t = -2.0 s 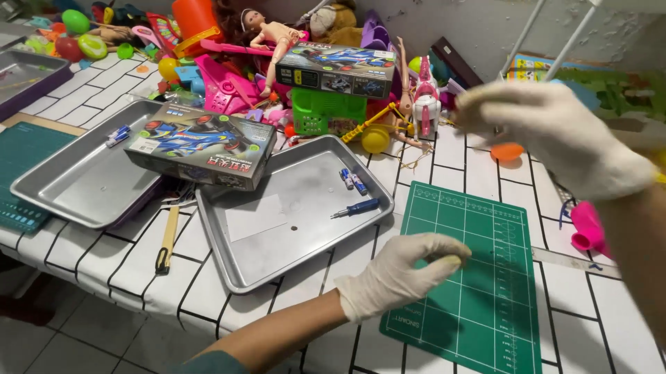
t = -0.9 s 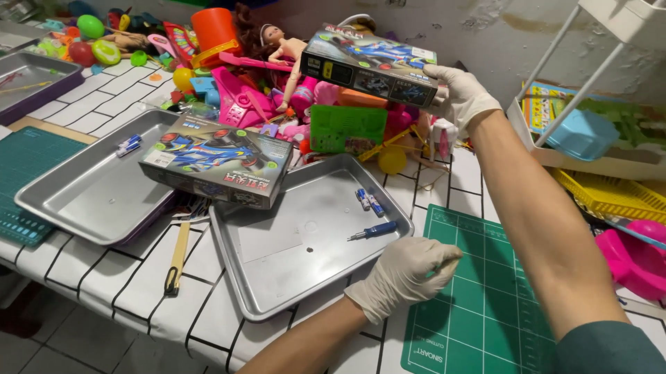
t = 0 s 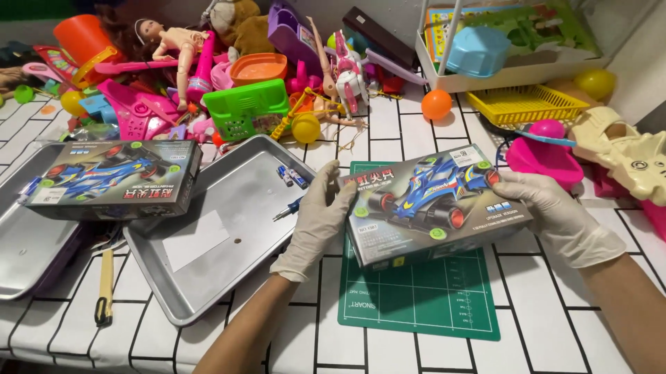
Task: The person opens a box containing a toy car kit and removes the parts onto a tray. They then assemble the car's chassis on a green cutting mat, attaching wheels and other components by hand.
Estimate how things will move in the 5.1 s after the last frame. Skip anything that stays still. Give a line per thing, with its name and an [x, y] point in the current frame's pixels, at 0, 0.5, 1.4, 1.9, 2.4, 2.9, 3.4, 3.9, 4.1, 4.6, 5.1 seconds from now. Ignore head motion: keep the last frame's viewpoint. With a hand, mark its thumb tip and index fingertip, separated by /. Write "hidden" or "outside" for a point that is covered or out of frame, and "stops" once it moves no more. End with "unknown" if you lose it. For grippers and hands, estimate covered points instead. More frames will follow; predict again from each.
printed toy car box lid: [432, 205] [432, 238] [424, 245] [421, 248] [415, 250] [413, 250] [406, 252] stops
left hand: [355, 185]/[342, 165] [378, 217]/[357, 236] [380, 227]/[353, 236] [378, 230]/[352, 238] [377, 231]/[345, 235] [373, 229]/[345, 228] [369, 225]/[345, 220] [363, 221]/[341, 221] [367, 224]/[343, 225] [364, 224]/[358, 220] [367, 234]/[356, 216]
right hand: [495, 186]/[483, 180] [485, 202]/[472, 207] [477, 208]/[468, 212] [475, 209]/[469, 210] [477, 212]/[475, 207] [477, 211]/[474, 207] [474, 211]/[471, 208] [473, 212]/[470, 208] [475, 210]/[472, 207] [479, 207]/[477, 202] [480, 207]/[478, 202]

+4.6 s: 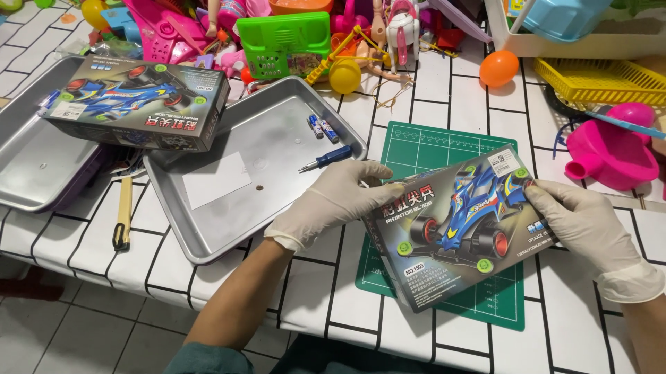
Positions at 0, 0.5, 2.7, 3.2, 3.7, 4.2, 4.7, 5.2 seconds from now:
printed toy car box lid: [461, 226] [458, 226] hidden hidden [577, 241] stops
white cardboard box base: hidden hidden [457, 229] [455, 230] [454, 222] [442, 187] [315, 111] [226, 128]
left hand: [404, 190]/[394, 186] [407, 202]/[392, 181] [406, 203]/[407, 189] [400, 196]/[404, 190] [394, 184]/[398, 182] [369, 156]/[387, 152] [245, 100]/[256, 97] [160, 111]/[173, 100]

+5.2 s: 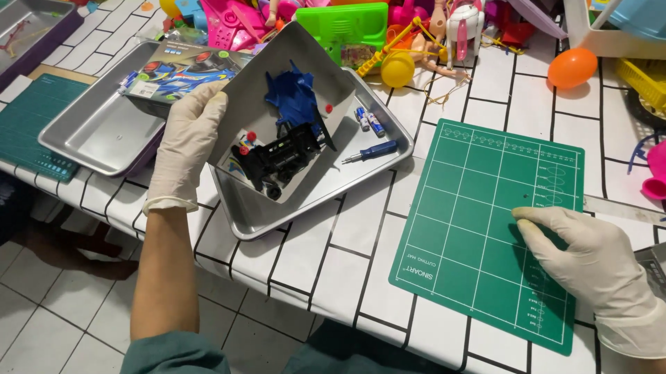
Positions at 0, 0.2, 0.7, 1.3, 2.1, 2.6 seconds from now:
white cardboard box base: [281, 114] [280, 117] [291, 126] [307, 108] [299, 75] [315, 96]
left hand: [225, 95]/[236, 85] [226, 104]/[233, 92] [257, 127]/[251, 103] [249, 113]/[268, 105] [212, 98]/[245, 77] [236, 104]/[237, 66]

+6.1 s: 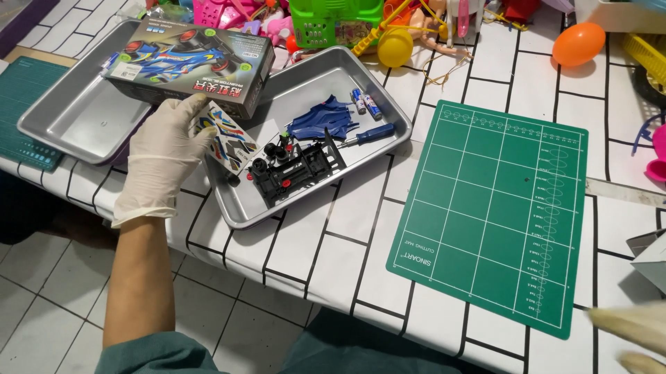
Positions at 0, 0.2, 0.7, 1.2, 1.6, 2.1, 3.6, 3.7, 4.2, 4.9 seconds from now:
black toy car chassis: [299, 170] [299, 170] [299, 170] [300, 171] [298, 139] [371, 134] [449, 223] [449, 223] [455, 220] [464, 185]
left hand: [214, 133]/[208, 101] [212, 133]/[205, 100] [297, 134]/[304, 102] [301, 162]/[312, 137] [296, 143]/[312, 126] [368, 132]/[368, 94] [454, 197]/[467, 186] [453, 199]/[468, 187] [430, 238]/[464, 201] [444, 215]/[443, 179]
right hand: [578, 332]/[554, 291] [499, 271]/[482, 248] [511, 164]/[497, 158] [496, 170]/[484, 166] [495, 173]/[484, 169] [501, 173]/[489, 167] [498, 187]/[486, 171] [497, 188]/[485, 179] [505, 202]/[490, 192] [474, 244]/[469, 230]

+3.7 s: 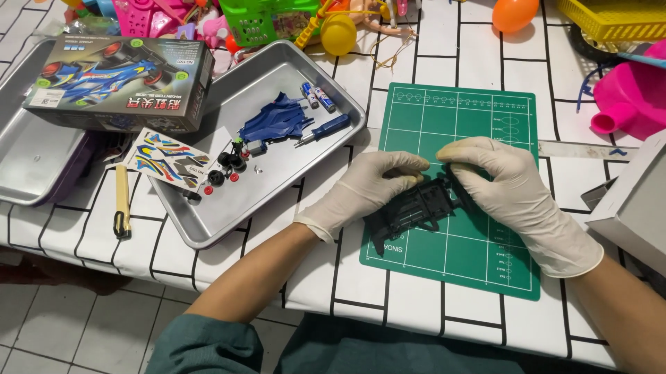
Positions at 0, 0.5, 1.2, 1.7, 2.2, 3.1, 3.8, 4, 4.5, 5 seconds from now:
black toy car chassis: [413, 206] [420, 201] [424, 165] [414, 169] stops
left hand: [414, 181]/[427, 166] [397, 224]/[425, 182] [407, 198]/[402, 162] [403, 201]/[402, 161] [401, 202]/[401, 155] [406, 203]/[402, 151] [254, 131]/[263, 120] [237, 152]/[239, 134] [210, 159]/[228, 143] [208, 153]/[222, 134]
right hand: [453, 164]/[440, 157] [465, 175]/[450, 168] [441, 222]/[435, 209] [440, 221]/[433, 210] [445, 187]/[440, 161] [438, 189]/[434, 161] stops

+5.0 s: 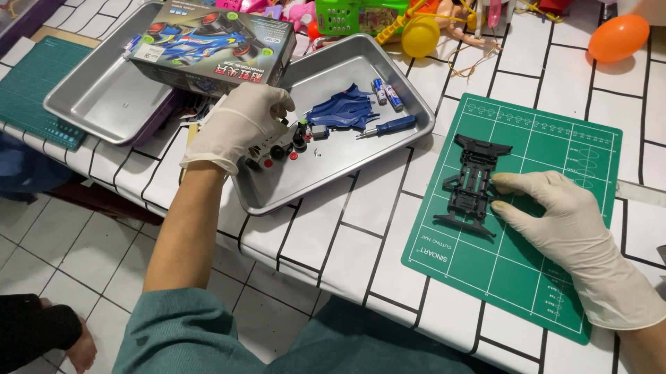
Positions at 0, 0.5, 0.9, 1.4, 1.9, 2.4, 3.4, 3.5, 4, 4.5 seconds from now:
left hand: [274, 127]/[290, 112] [273, 144]/[284, 126] [261, 162]/[281, 145] [274, 168]/[284, 155] [314, 159]/[317, 149] [309, 155]/[314, 152] [323, 149]/[327, 146] [346, 152]/[351, 152] [474, 195]/[483, 192] [479, 206]/[479, 202]
right hand: [496, 208]/[496, 181] [496, 208]/[496, 181] [496, 207]/[496, 181] [496, 208]/[495, 181] [495, 208]/[495, 182] [495, 207]/[494, 183] [494, 208]/[493, 183] [495, 208]/[493, 184] [501, 204]/[503, 190] [486, 206]/[488, 200]

